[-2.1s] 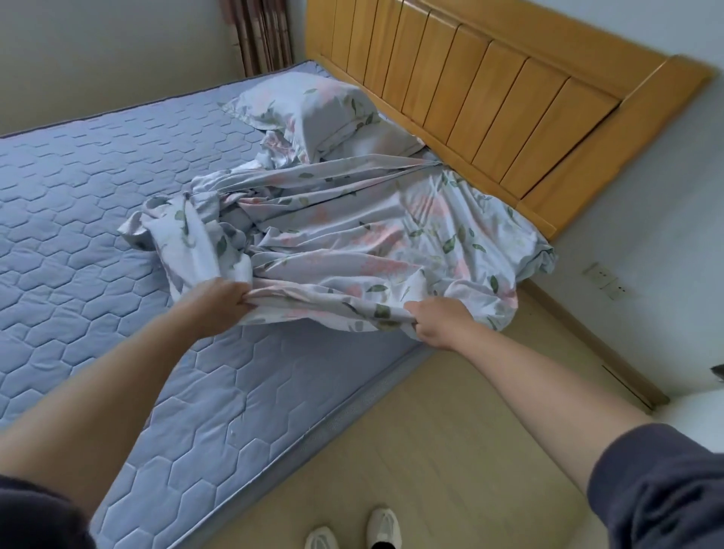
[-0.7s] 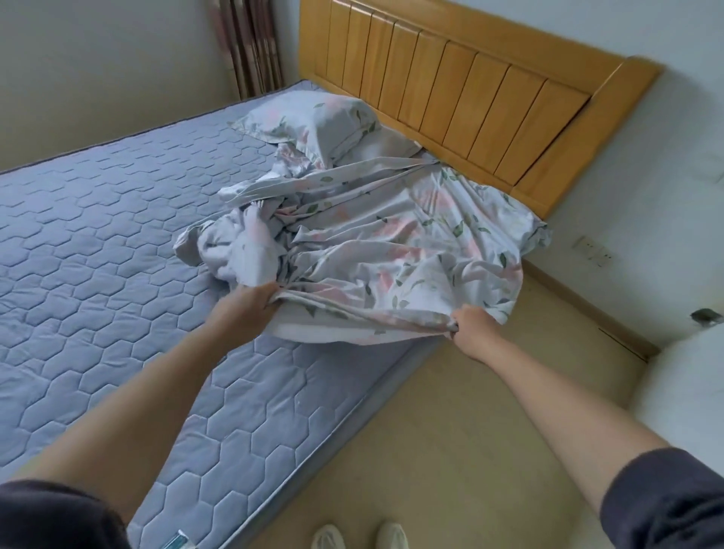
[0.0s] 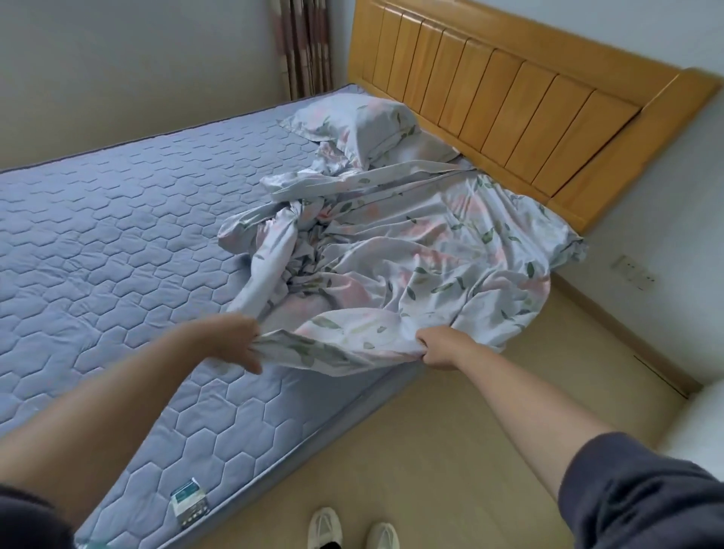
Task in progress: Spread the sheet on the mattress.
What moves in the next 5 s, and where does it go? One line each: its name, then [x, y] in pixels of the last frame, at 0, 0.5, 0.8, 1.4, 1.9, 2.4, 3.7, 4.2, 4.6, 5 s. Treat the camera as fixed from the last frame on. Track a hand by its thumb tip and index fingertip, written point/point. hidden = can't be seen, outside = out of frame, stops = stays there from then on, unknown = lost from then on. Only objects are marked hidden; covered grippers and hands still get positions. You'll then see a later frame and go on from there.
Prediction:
floral bed sheet: [396, 260] [402, 262] [388, 264] [315, 288] [328, 279] [304, 301] [277, 308] [271, 285] [214, 304] [237, 293]
left hand: [261, 368]/[245, 351] [265, 344]/[269, 336] [258, 357]/[252, 350] [103, 370]/[105, 374] [94, 378]/[104, 370] [120, 438]/[136, 412] [168, 382]/[157, 386] [134, 388]/[110, 403] [28, 378]/[45, 368] [35, 335]/[57, 318]
right hand: [426, 353]/[424, 352] [350, 346]/[344, 350] [381, 340]/[369, 348] [279, 388]/[267, 384] [267, 377]/[258, 376] [249, 401]/[256, 384] [210, 377]/[212, 375] [182, 339]/[183, 334] [47, 369]/[27, 372] [74, 306]/[105, 307]

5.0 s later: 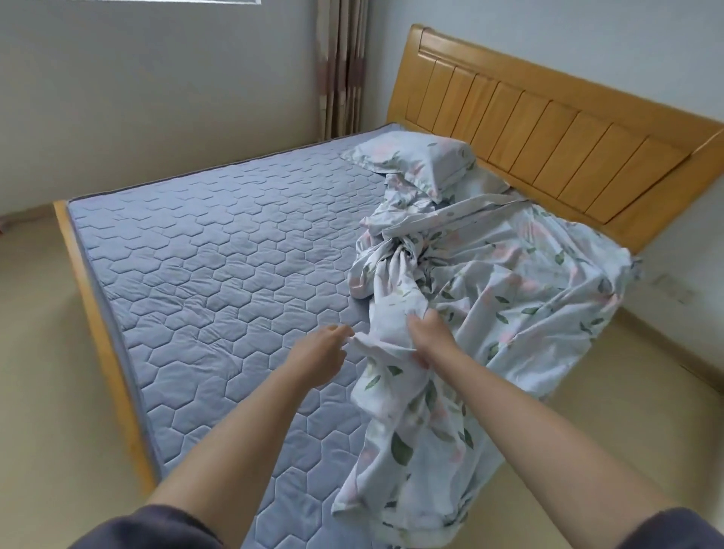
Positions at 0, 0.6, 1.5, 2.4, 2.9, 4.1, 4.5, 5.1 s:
floral bed sheet: [475, 306] [425, 301] [393, 290] [383, 320] [372, 314] [262, 330] [232, 390] [317, 326]
left hand: [342, 346]/[351, 330] [332, 316]/[337, 323] [303, 304]/[291, 298] [296, 299]/[314, 316] [259, 333]/[269, 314] [54, 338]/[68, 323] [33, 416]/[54, 410] [195, 312]/[198, 318]
right hand: [411, 315]/[413, 318] [353, 369]/[360, 376] [373, 406]/[354, 400] [300, 403]/[336, 386] [331, 394]/[298, 419] outside outside [202, 409]/[214, 403]

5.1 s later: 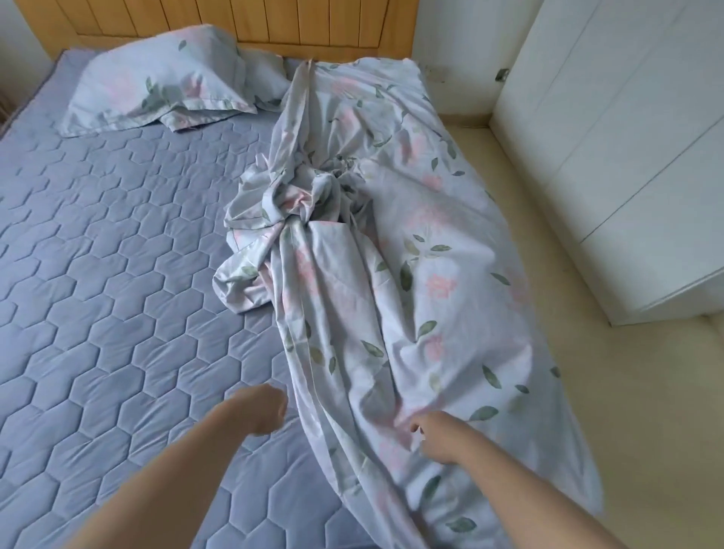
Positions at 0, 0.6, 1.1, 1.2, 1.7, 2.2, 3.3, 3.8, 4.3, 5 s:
floral bed sheet: [402, 277] [362, 273] [353, 252] [354, 251] [267, 244] [245, 207] [273, 201] [264, 230] [262, 260] [241, 228]
left hand: [278, 411]/[278, 413] [242, 389]/[243, 393] [274, 296]/[292, 310] [267, 276]/[280, 285] [107, 242]/[101, 245] [59, 286]/[103, 231] [131, 246]/[89, 229] [77, 279]/[83, 267] [57, 368]/[75, 359] [47, 342]/outside
right hand: [425, 438]/[410, 427] [324, 369]/[320, 369] [310, 337]/[300, 342] [294, 342]/[289, 349] [137, 359]/[184, 322] [155, 260]/[119, 273] [265, 253]/[257, 273] [252, 341]/[284, 325] [130, 372]/[138, 385] outside/[58, 332]

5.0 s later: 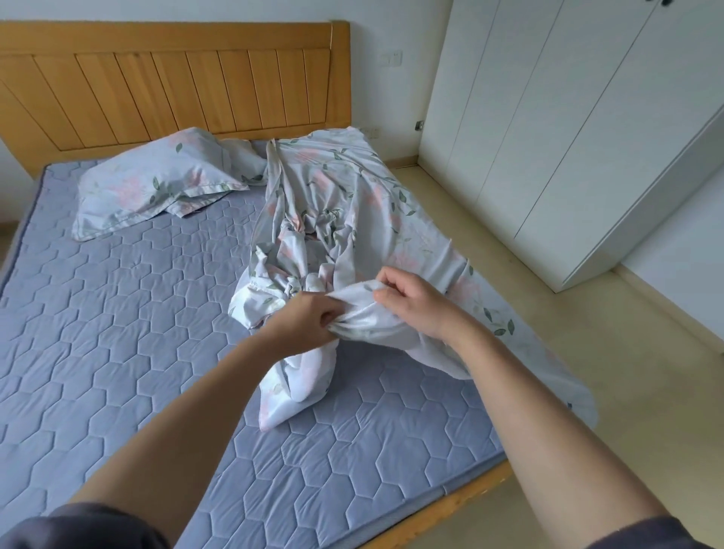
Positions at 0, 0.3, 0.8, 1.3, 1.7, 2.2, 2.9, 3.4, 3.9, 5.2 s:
floral bed sheet: [368, 260] [374, 273] [362, 281] [352, 330] [361, 368] [342, 393] [286, 382] [296, 382] [298, 372] [37, 511]
left hand: [329, 331]/[321, 325] [299, 325]/[302, 303] [246, 349]/[242, 352] [162, 434]/[158, 443] outside outside [87, 535]/[98, 539] [166, 463]/[177, 447] [188, 450]/[182, 458] outside
right hand: [368, 295]/[386, 301] [380, 332]/[391, 330] [380, 361]/[393, 369] [319, 480]/[328, 491] outside outside outside/[174, 538] [204, 517]/[203, 496] [196, 502]/[199, 475] outside

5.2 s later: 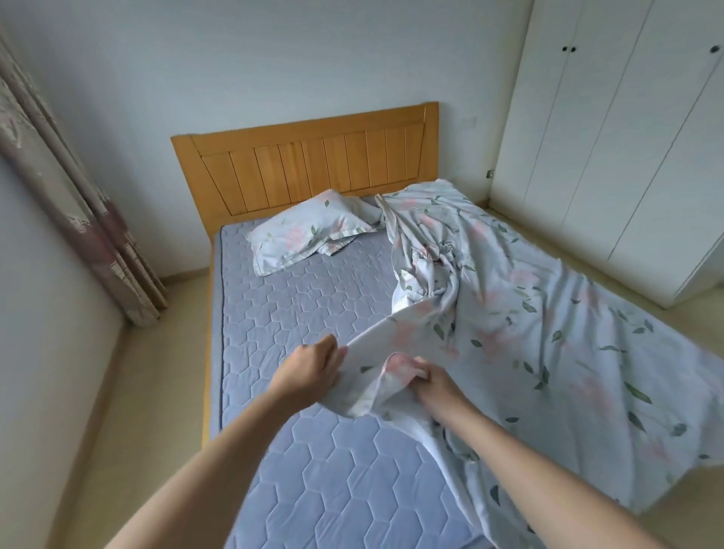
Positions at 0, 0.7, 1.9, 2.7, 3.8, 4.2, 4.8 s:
floral bed sheet: [515, 334] [482, 330] [387, 346] [336, 409] [318, 491] [289, 518] [431, 430]
left hand: [349, 345]/[328, 360] [297, 372]/[301, 369] [256, 431]/[255, 427] [191, 522]/[198, 519] unknown
right hand: [398, 369]/[398, 375] [354, 426]/[359, 401] [334, 464]/[337, 475] outside outside outside outside

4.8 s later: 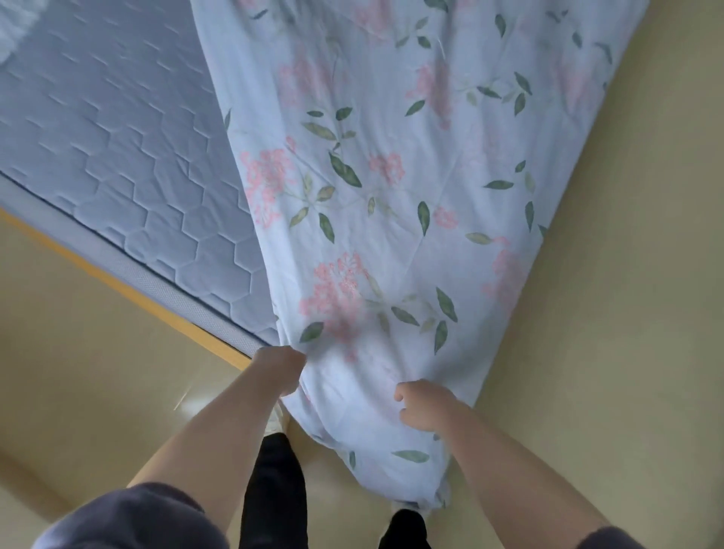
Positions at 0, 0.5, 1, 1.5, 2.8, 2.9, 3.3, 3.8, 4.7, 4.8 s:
floral bed sheet: [402, 181] [402, 181] [415, 147] [410, 152] [348, 54] [347, 55] [345, 55] [329, 46] [312, 94] [310, 102]
left hand: [285, 369]/[292, 366] [233, 231]/[239, 233] [276, 183]/[306, 173] [283, 177]/[283, 179] [192, 155]/[205, 183] [208, 153]/[228, 179] [94, 74]/[109, 76] [65, 100]/[98, 63] outside/[11, 105] outside/[10, 66]
right hand: [408, 405]/[399, 392] [264, 282]/[266, 247] [318, 256]/[341, 240] [269, 242]/[296, 229] [220, 178]/[195, 171] [214, 179]/[194, 169] [197, 172]/[219, 133] [98, 135]/[89, 130] [34, 222]/[52, 240] [29, 226]/[49, 245]

